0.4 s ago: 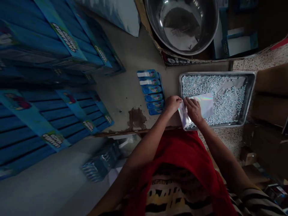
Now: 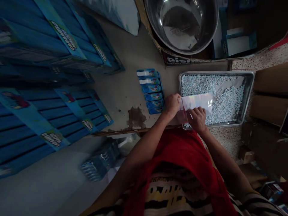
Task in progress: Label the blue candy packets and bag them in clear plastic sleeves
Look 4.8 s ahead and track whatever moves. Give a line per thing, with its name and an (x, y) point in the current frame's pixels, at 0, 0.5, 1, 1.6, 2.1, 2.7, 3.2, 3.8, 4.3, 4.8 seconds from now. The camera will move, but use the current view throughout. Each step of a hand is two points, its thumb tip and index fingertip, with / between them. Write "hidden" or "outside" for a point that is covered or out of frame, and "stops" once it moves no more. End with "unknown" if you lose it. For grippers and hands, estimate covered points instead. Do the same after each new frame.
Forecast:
shiny label strip: hidden (181, 108) (154, 98) (149, 89) (152, 88) (148, 89) stops
shiny label strip: hidden (181, 120) (155, 111) hidden hidden (142, 104) (138, 104) (142, 98) (147, 97) (149, 98)
left hand: (179, 98)/(181, 99) (166, 88)/(177, 99) (151, 97)/(149, 99) (143, 86)/(141, 89) unknown
right hand: (187, 111)/(187, 112) (184, 107)/(187, 109) (155, 97)/(162, 100) (152, 86)/(155, 88) (154, 86)/(161, 88) (150, 84)/(161, 91) (148, 99)/(160, 94) (154, 94)/(161, 93) (155, 94)/(162, 93) (160, 96)/(162, 94)

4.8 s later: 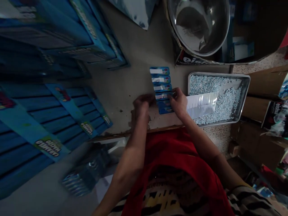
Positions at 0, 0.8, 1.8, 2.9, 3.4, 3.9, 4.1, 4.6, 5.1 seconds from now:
shiny label strip: hidden hidden (203, 109) (161, 104) (163, 104) stops
shiny label strip: hidden hidden (207, 117) (169, 116) (169, 114) (170, 118) (167, 118) (161, 119) (162, 112)
left hand: (153, 95)/(150, 95) (191, 97)/(192, 99) (195, 98)/(193, 103) (156, 104)/(154, 106) (158, 104)/(157, 105) unknown
right hand: (169, 95)/(171, 93) (197, 101)/(193, 95) (208, 109)/(208, 113) (167, 102)/(169, 104) (167, 101)/(174, 103) (173, 100)/(178, 104) (175, 103)/(179, 107) (166, 114)/(177, 110) (168, 108)/(177, 107)

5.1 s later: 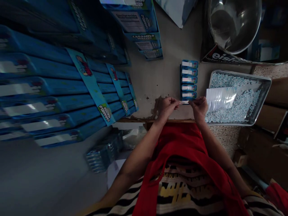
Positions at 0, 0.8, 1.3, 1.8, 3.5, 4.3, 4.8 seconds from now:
sheet of shiny labels: (220, 98) (220, 98) (220, 98) (215, 101) outside outside outside
left hand: (181, 101)/(177, 102) (182, 97)/(179, 96) (166, 101)/(165, 106) (177, 121)/(173, 122) (166, 78)/(156, 73) (152, 93)/(152, 91) (173, 125)/(172, 123)
right hand: (190, 99)/(197, 100) (189, 99)/(197, 98) (200, 104)/(200, 102) (222, 96)/(218, 89) outside (196, 132)/(197, 122) (202, 122)/(203, 117)

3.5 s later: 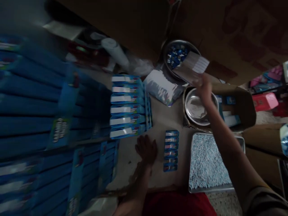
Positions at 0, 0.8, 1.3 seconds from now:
sheet of shiny labels: (191, 68) (196, 72) (196, 72)
left hand: (153, 140)/(145, 135) (136, 158)/(136, 154) (152, 199)/(151, 195)
right hand: (191, 81)/(191, 78) (176, 215)/(180, 195) (188, 192)/(189, 181)

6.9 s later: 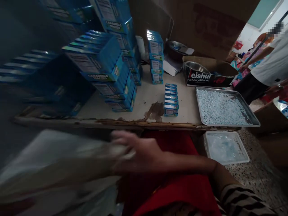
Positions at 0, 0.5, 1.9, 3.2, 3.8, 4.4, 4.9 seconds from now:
bundle of blue candy packets: (171, 100) (171, 100) (171, 100) hidden (172, 123) stops
shiny label strip: hidden hidden (162, 94) hidden (170, 117) stops
shiny label strip: hidden hidden (161, 99) hidden (170, 123) stops
shiny label strip: hidden hidden (161, 105) hidden (170, 129) stops
shiny label strip: hidden hidden (160, 111) hidden (170, 135) stops
stack of clear plastic sleeves: (72, 165) (186, 95) (191, 97) stops
single clear plastic sleeve: hidden hidden hidden (190, 78) (167, 93) (167, 102) (166, 94)
right hand: (103, 184)/(104, 132) (203, 100)/(204, 95) (193, 98)/(198, 99) (190, 78)/(191, 80) (170, 104)/(170, 103) (179, 111)/(179, 114) (181, 107)/(180, 111)

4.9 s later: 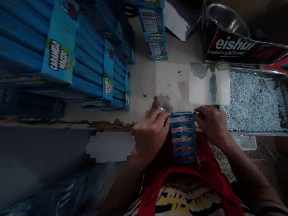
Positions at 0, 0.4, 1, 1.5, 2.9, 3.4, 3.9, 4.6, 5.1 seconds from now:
single clear plastic sleeve: (175, 90) (179, 90) (180, 88) (180, 93) (179, 84) (180, 94) (179, 93) (183, 95) (185, 91)
left hand: (167, 115)/(169, 116) (167, 114)/(170, 118) (167, 121)/(167, 118) (168, 125)/(169, 122) (173, 122)/(173, 121) (170, 117)/(167, 118) (170, 114)/(167, 113) (170, 110)/(170, 109) (170, 113)/(172, 115)
right hand: (196, 112)/(194, 116) (198, 116)/(195, 117) (197, 119)/(193, 119) (198, 121)/(194, 120) (215, 68)/(214, 67) (196, 108)/(198, 100) (193, 104)/(191, 108) (199, 110)/(197, 115) (201, 114)/(201, 118)

